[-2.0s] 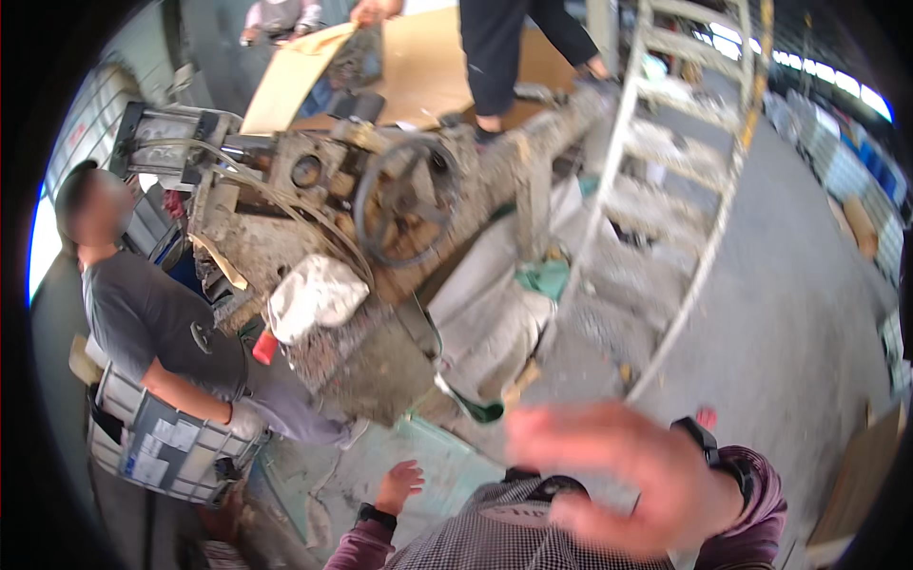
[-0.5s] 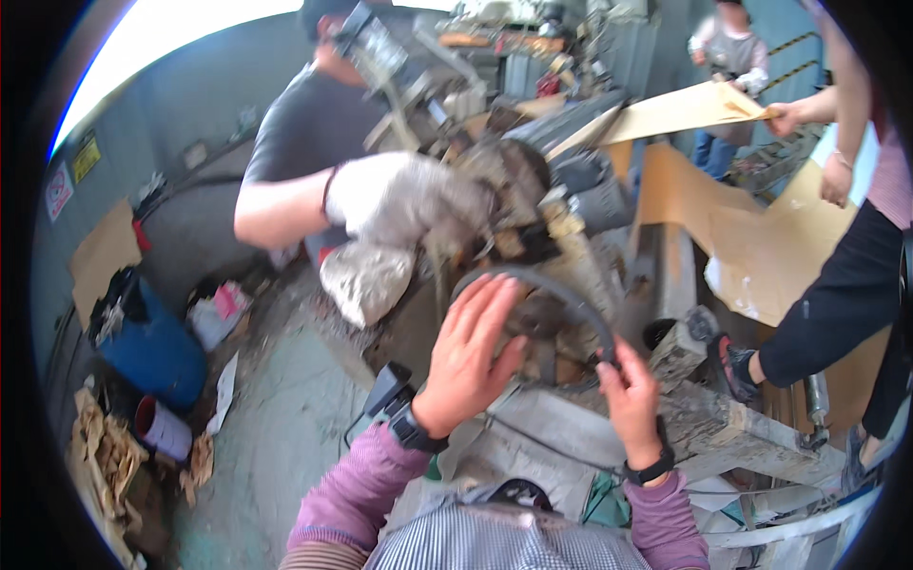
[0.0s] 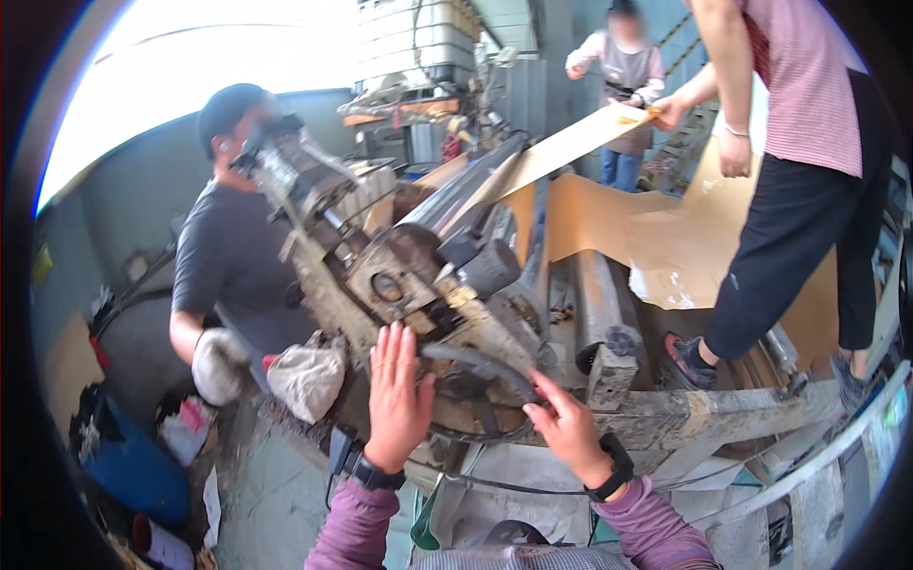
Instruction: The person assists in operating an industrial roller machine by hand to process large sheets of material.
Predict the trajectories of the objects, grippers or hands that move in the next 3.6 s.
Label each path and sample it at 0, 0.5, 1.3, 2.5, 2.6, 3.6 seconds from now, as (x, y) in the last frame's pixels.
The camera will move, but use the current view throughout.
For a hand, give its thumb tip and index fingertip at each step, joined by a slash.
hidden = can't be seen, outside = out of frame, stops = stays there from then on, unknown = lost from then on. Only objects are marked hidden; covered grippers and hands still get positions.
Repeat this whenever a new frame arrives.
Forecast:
dark metal handwheel: (464, 392) (471, 394) (478, 389) (484, 383) stops
left hand: (427, 378)/(410, 331) (424, 387)/(415, 341) (435, 395)/(423, 344) (445, 404)/(429, 345) (445, 404)/(430, 345) (447, 407)/(438, 348)

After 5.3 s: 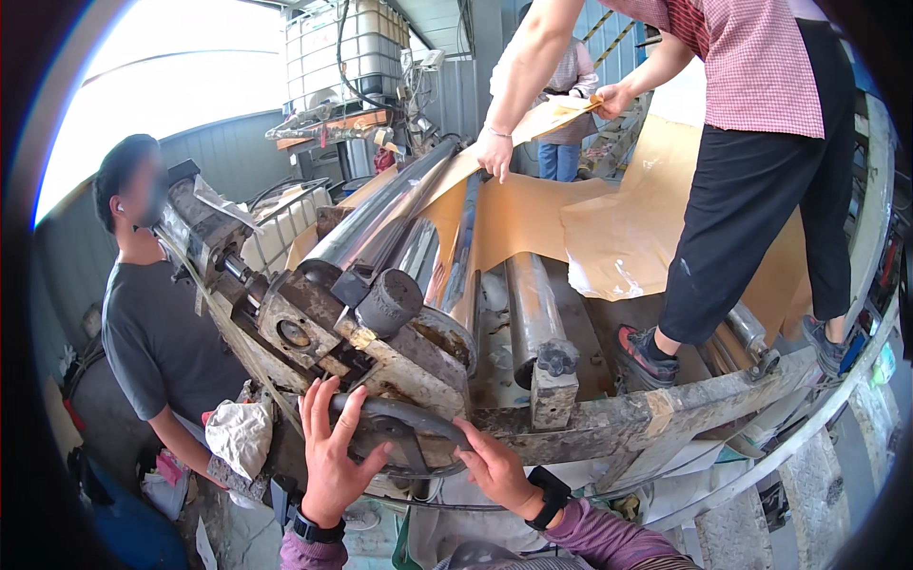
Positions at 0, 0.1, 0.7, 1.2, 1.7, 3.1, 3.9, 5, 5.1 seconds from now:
left hand: (378, 451)/(358, 390) (378, 450)/(359, 391) (383, 450)/(359, 392) (381, 449)/(359, 391) (381, 449)/(358, 391) (397, 448)/(375, 397) (376, 454)/(355, 407) (382, 462)/(358, 412) unknown
right hand: (463, 454)/(457, 421) (460, 455)/(456, 420) (459, 455)/(456, 419) (460, 453)/(455, 420) (458, 456)/(455, 419) (577, 344)/(580, 312) (527, 160)/(527, 155) (490, 152)/(488, 155) (489, 151)/(487, 154)

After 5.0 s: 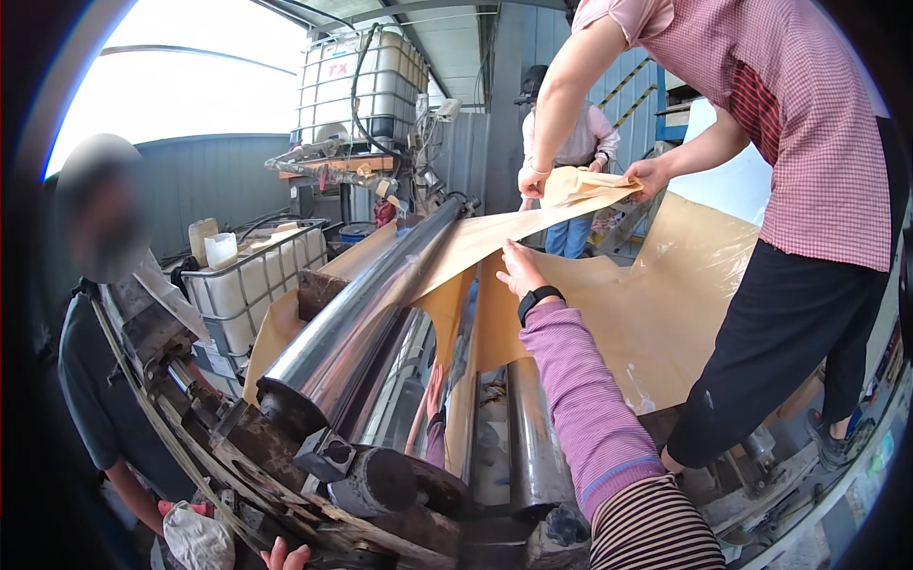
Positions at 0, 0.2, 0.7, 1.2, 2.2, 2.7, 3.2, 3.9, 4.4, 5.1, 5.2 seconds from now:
right hand: (506, 236)/(502, 237) (504, 234)/(500, 235) (500, 227)/(495, 232) (495, 225)/(490, 232) (488, 222)/(479, 231) (489, 222)/(481, 230) (489, 222)/(482, 229) (489, 221)/(481, 233) (488, 224)/(481, 233) (491, 223)/(481, 233) (497, 225)/(489, 232)

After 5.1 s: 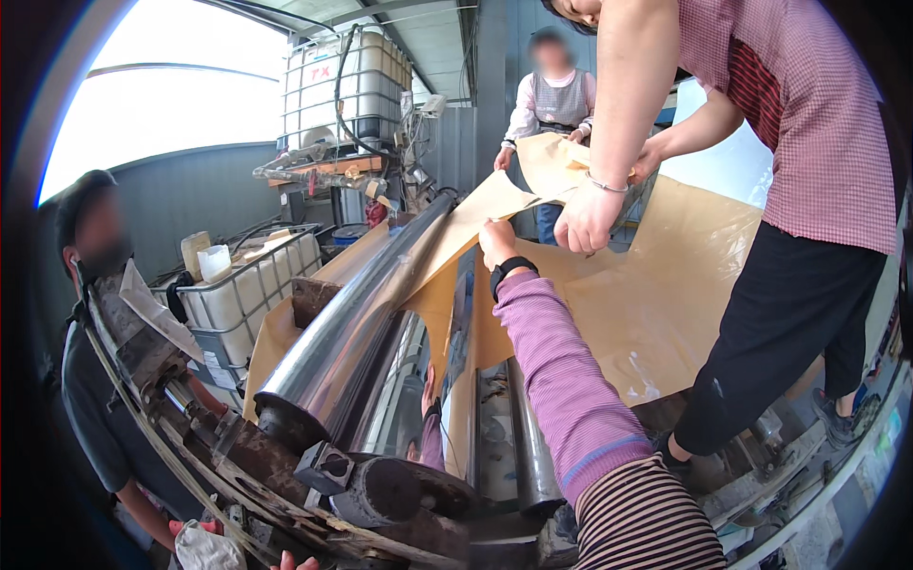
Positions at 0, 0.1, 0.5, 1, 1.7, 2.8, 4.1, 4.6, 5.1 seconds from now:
right hand: (486, 217)/(477, 227) (492, 219)/(484, 227) (483, 217)/(477, 228) (480, 212)/(472, 219) (482, 224)/(477, 228) (488, 218)/(479, 222) (529, 124)/(555, 98) (640, 227)/(650, 217) (675, 263)/(675, 249)

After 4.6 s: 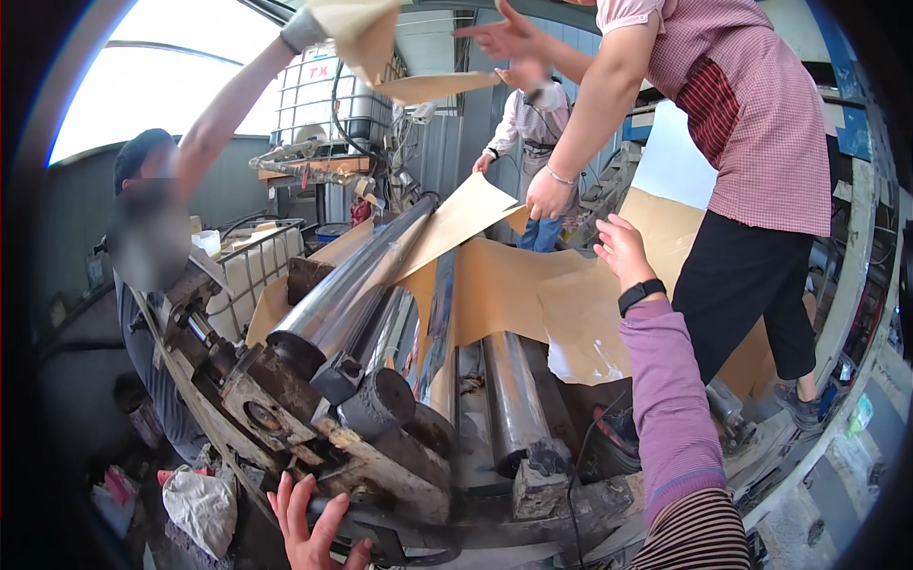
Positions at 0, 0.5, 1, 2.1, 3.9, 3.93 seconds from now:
right hand: (596, 220)/(607, 214) (624, 248)/(627, 239) (632, 256)/(632, 247) (668, 258)/(666, 251) (700, 303)/(696, 290) (701, 305)/(697, 292)

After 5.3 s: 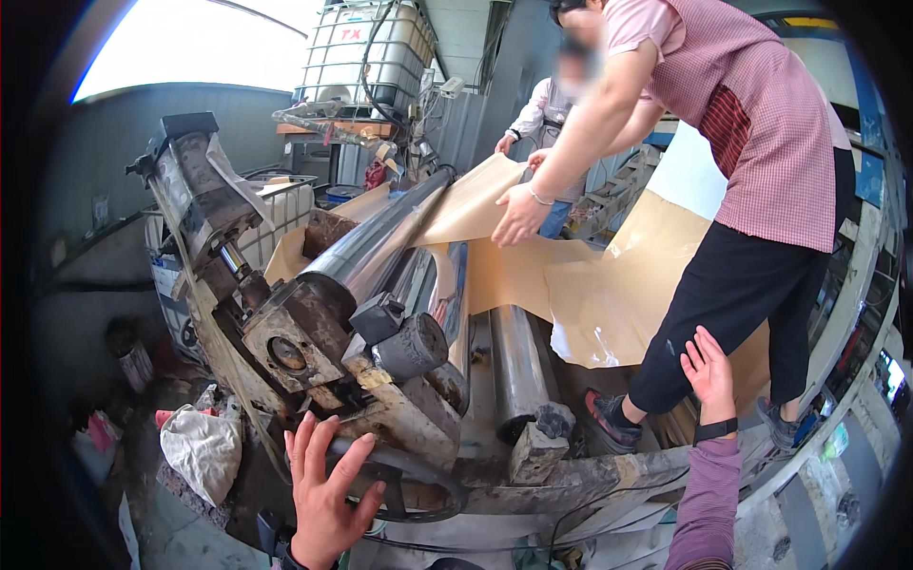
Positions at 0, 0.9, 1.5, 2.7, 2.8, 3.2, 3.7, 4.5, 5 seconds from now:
dark metal handwheel: (395, 482) (391, 485) (399, 485) (370, 479) (373, 478) (382, 478) (390, 482) (369, 479) (385, 477)
left hand: (376, 494)/(366, 443) (364, 489)/(349, 438) (363, 487)/(352, 434) (354, 480)/(319, 425) (345, 469)/(309, 418) (342, 452)/(332, 429) (367, 461)/(352, 434) (316, 446)/(310, 436) (360, 453)/(320, 442)
right hand: (705, 336)/(702, 326) (705, 354)/(702, 337) (694, 378)/(691, 365) (389, 480)/(396, 449) (392, 479)/(399, 447) (409, 483)/(415, 454) (420, 491)/(428, 462) (396, 485)/(408, 464) (416, 487)/(423, 466)

